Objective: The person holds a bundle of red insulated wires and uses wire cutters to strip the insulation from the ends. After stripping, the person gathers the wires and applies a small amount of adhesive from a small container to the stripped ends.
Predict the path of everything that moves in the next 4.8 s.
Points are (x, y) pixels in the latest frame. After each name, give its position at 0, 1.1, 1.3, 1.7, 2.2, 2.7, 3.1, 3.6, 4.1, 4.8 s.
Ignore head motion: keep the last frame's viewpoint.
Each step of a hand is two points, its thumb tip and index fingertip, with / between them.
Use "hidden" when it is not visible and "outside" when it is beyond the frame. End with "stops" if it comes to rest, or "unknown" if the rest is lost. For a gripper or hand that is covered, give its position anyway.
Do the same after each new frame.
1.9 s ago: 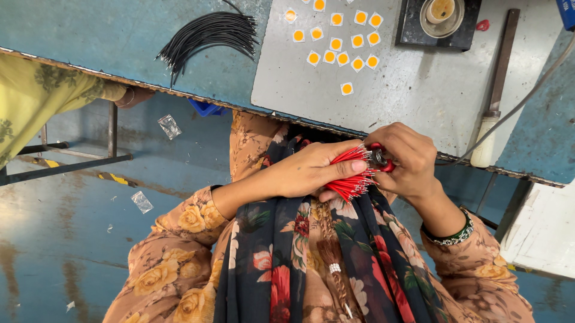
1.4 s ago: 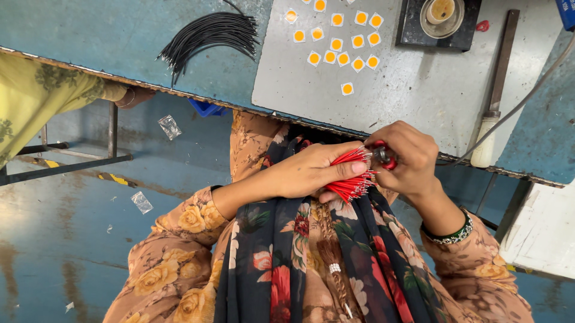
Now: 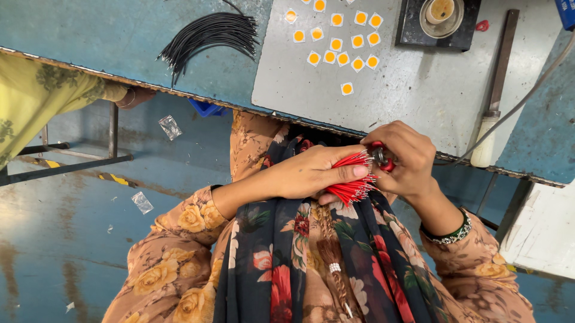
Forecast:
red-handled wire cutters: (381, 157) (389, 156) (389, 157) (394, 157) (393, 159) (396, 150) (394, 155) stops
left hand: (366, 169)/(375, 173) (365, 172)/(355, 184) (366, 173)/(356, 185) (365, 174)/(356, 185) (367, 175)/(357, 186) (365, 174)/(362, 185) (368, 177)/(357, 190) (367, 181)/(350, 195) stops
right hand: (375, 157)/(371, 140) (371, 136)/(382, 130) (371, 136)/(383, 132) (377, 135)/(394, 132) (370, 136)/(392, 136) (375, 136)/(384, 129) (377, 133)/(386, 128) (381, 131)/(389, 124) (383, 127)/(393, 123) (385, 123)/(395, 122)

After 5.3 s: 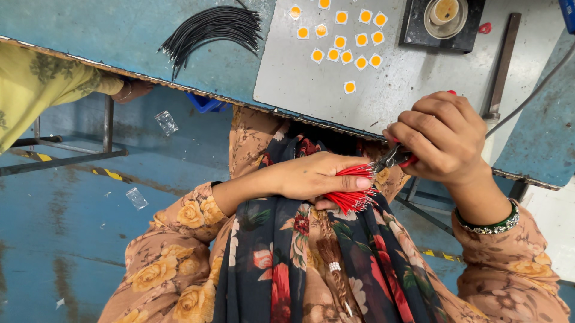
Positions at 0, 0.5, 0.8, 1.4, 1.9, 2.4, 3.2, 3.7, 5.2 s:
bundle of red wires: (349, 188) (348, 188) (348, 188) (342, 190) (345, 177) (349, 174) (349, 134) (346, 138) (346, 139)
red-handled wire cutters: (399, 156) (398, 159) (398, 159) (393, 149) (390, 151) (424, 153) (364, 153) (370, 149) (384, 150)
left hand: (371, 182)/(352, 196) (370, 183)/(350, 195) (369, 183)/(352, 196) (357, 176)/(363, 191) (357, 158)/(359, 163) (358, 162)/(358, 155) (356, 127)/(351, 121) (357, 134)/(352, 127) (355, 136)/(353, 127)
right hand: (387, 124)/(398, 123) (379, 137)/(396, 132) (377, 140)/(396, 133) (367, 140)/(377, 130) (370, 144)/(375, 133) (392, 149)/(399, 140) (375, 155)/(346, 165) (379, 154)/(352, 165) (373, 157)/(370, 154)

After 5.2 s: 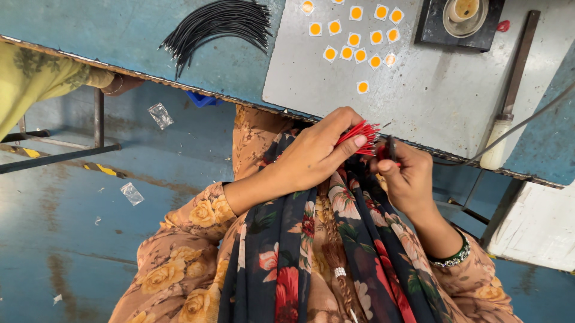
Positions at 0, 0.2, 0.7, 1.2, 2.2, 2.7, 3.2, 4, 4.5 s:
bundle of red wires: (352, 142) (354, 143) (354, 153) (358, 159) (357, 164) stops
red-handled wire cutters: (388, 153) (404, 147) (404, 139) (391, 136) (388, 148) (383, 153) (381, 154) (387, 144) (394, 138)
left hand: (363, 139)/(359, 129) (359, 132)/(356, 133) (353, 131)/(361, 145) (363, 143)/(366, 144) (365, 148)/(370, 148) (361, 148)/(365, 148) (361, 147)/(366, 146) (362, 150)/(364, 144) (362, 151)/(365, 140)
right hand: (379, 160)/(373, 155) (404, 157)/(384, 148) (380, 145)/(389, 125) (383, 140)/(379, 122) (382, 155)/(375, 137) (368, 158)/(366, 144) (358, 157)/(366, 142) (377, 151)/(373, 133) (382, 139)/(381, 129)

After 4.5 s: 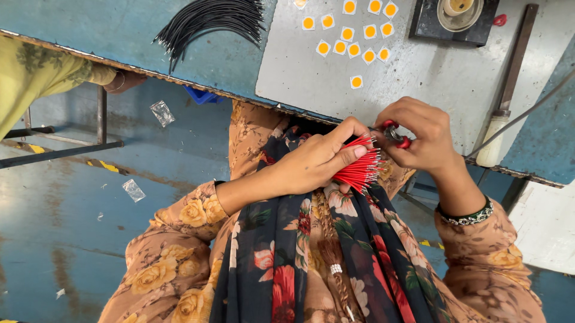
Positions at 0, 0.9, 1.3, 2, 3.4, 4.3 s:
red-handled wire cutters: (394, 135) (388, 139) (387, 139) (383, 134) (377, 136) (380, 132)
right hand: (382, 136)/(381, 126) (380, 136)/(378, 124) (378, 134)/(379, 129) (377, 134)/(374, 121) (356, 136)/(368, 120) (368, 133)/(369, 117)

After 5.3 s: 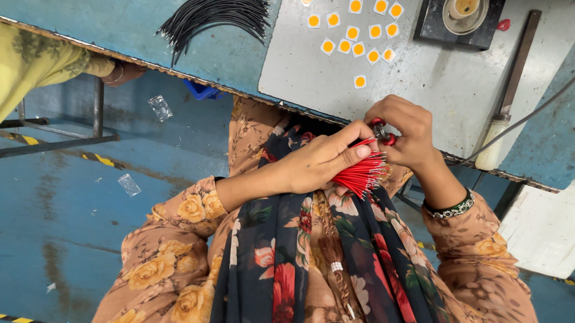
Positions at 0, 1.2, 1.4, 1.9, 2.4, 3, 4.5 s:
bundle of red wires: (358, 169) (357, 172) (356, 172) (356, 173) (353, 164) (347, 147) (339, 138)
red-handled wire cutters: (382, 133) (383, 138) (383, 138) (393, 129) (419, 147) (402, 199) (368, 158)
left hand: (365, 147)/(370, 151) (366, 149)/(366, 160) (366, 149)/(367, 160) (363, 151)/(368, 152) (347, 162)/(353, 141) (341, 150)/(344, 120) (351, 137)/(350, 114)
right hand: (365, 136)/(373, 120) (371, 139)/(371, 125) (370, 138)/(372, 126) (372, 127)/(377, 124) (391, 137)/(393, 137) (385, 216)/(371, 197) (352, 161)/(343, 169)

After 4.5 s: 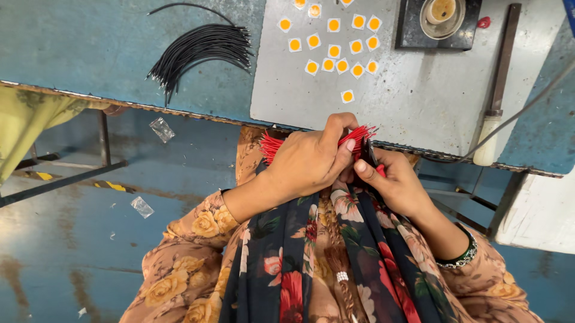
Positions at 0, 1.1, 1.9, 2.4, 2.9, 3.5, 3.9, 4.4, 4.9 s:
bundle of red wires: (341, 145) (336, 147) (334, 148) (336, 152) (345, 159) (349, 158) (351, 164) stops
red-handled wire cutters: (373, 160) (371, 158) (372, 164) (372, 164) (407, 152) (401, 153) (381, 151) (379, 158) (377, 159)
left hand: (352, 144)/(349, 121) (349, 147)/(344, 123) (348, 149)/(343, 129) (349, 152)/(343, 131) (350, 152)/(352, 146) (353, 151)/(354, 144) (354, 156)/(359, 149) stops
right hand: (357, 165)/(350, 173) (352, 165)/(351, 169) (352, 167)/(352, 169) (351, 168)/(357, 166) (390, 156)/(385, 157) (375, 156)/(376, 149) (376, 157)/(372, 137) (373, 161)/(369, 143) (371, 164)/(368, 145)

